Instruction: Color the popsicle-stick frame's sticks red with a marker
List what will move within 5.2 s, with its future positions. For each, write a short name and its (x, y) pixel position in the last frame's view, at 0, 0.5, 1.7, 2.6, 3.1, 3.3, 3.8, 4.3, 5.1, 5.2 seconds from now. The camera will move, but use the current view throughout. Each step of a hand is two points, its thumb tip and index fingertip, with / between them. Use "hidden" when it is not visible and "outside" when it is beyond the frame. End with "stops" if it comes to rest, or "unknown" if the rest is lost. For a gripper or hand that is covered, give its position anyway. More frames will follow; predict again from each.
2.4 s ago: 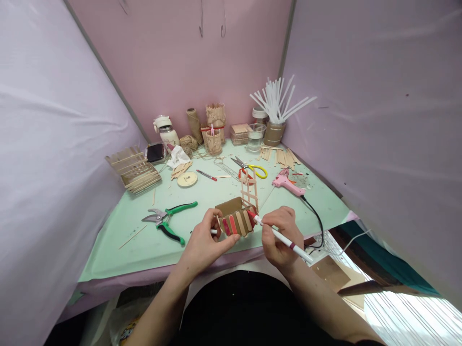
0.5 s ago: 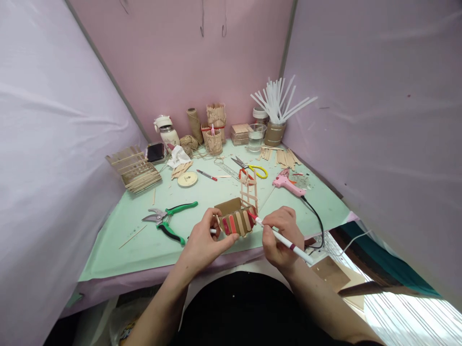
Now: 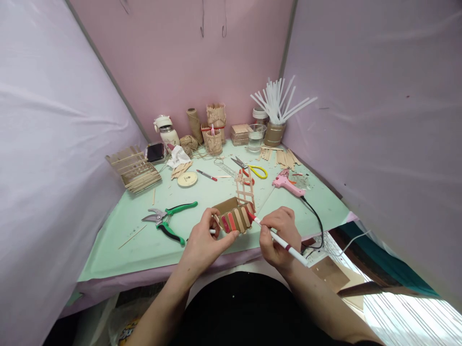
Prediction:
popsicle-stick frame with red stripes: (235, 214) (235, 214) (233, 212) (233, 211) (210, 160) (212, 170) (211, 177) (206, 173) stops
white marker with red tip: (279, 240) (280, 239) (280, 239) (281, 240) (274, 178) (250, 185) (241, 191) (233, 193) (230, 191) (230, 190)
small white marker cap: (213, 232) (213, 232) (212, 230) (211, 229) (188, 178) hidden hidden hidden hidden hidden
left hand: (236, 231)/(221, 219) (236, 230)/(222, 218) (235, 228)/(219, 216) (233, 226)/(219, 215) (210, 176)/(199, 166) (213, 184)/(202, 173) (210, 192)/(200, 179) (208, 187)/(197, 178) stops
right hand: (264, 225)/(260, 227) (264, 224)/(261, 228) (264, 224)/(262, 230) (266, 226)/(265, 231) (261, 171)/(260, 166) (238, 178)/(237, 174) (232, 184)/(227, 180) (226, 188)/(220, 184) (225, 187)/(217, 181) (225, 187)/(217, 181)

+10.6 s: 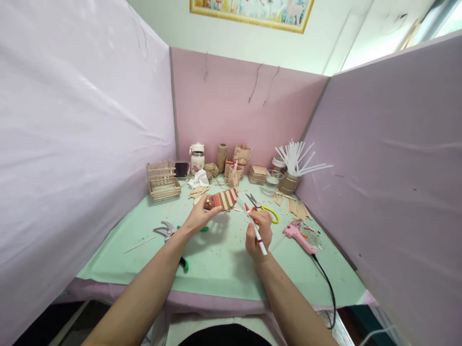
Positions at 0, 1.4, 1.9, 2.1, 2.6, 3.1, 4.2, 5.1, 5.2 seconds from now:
popsicle-stick frame with red stripes: (222, 199) (230, 214) (217, 188) (216, 190) (227, 198) (243, 195) (227, 200) (207, 189) (208, 189)
white marker with red tip: (256, 229) (265, 224) (272, 224) (270, 217) (245, 201) hidden hidden (229, 211) (244, 205)
small white marker cap: hidden hidden hidden hidden hidden hidden (222, 231) (220, 232) (230, 226)
left hand: (223, 206)/(216, 202) (227, 231)/(222, 217) (217, 202)/(207, 196) (214, 198)/(206, 195) (223, 206)/(216, 201) (216, 212)/(218, 207) (228, 210)/(211, 184) (207, 193)/(207, 187) (208, 193)/(205, 186)
right hand: (251, 223)/(248, 215) (260, 215)/(258, 210) (267, 216)/(265, 210) (263, 207)/(261, 201) (229, 204)/(241, 195) (247, 198)/(255, 196) unknown

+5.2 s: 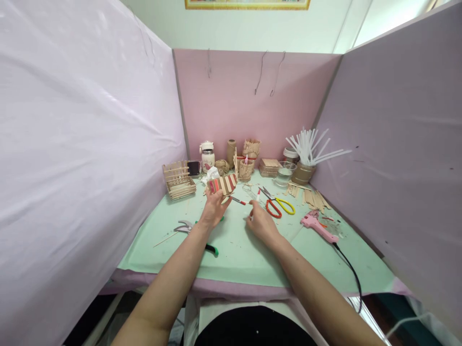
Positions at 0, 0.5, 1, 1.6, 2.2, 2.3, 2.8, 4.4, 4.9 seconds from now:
popsicle-stick frame with red stripes: (222, 185) (224, 186) (231, 190) (233, 190) stops
white marker with red tip: (258, 197) (271, 203) (272, 209) (260, 212) (263, 212) (268, 209) stops
small white marker cap: (246, 218) (253, 211) hidden hidden hidden hidden hidden hidden hidden
left hand: (223, 188)/(219, 181) (226, 190)/(208, 177) (235, 197)/(215, 177) (239, 199)/(212, 175) (240, 200)/(212, 175) (240, 201)/(212, 175) (242, 203)/(212, 176) (241, 203)/(214, 176) (239, 200)/(216, 176)
right hand: (251, 218)/(247, 204) (264, 197)/(258, 192) (259, 200)/(255, 196) (250, 201)/(252, 201) (253, 200)/(254, 200) (256, 199)/(257, 200) (260, 199)/(260, 202) stops

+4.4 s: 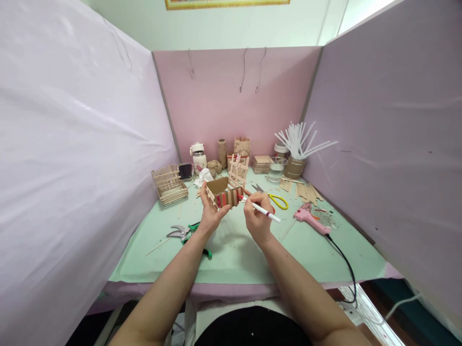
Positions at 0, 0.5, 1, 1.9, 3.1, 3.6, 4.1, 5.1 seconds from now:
white marker with red tip: (261, 209) (259, 210) (257, 212) (250, 215) stops
left hand: (230, 204)/(203, 179) (229, 202)/(206, 179) (224, 196)/(208, 181) (225, 196)/(207, 182) (235, 202)/(210, 180) stops
right hand: (248, 198)/(250, 203) (247, 199)/(248, 204) (245, 202)/(246, 207) (240, 207)/(240, 210) (243, 203)/(243, 204) (241, 206)/(242, 211) (243, 203)/(242, 201) (244, 205)/(243, 210)

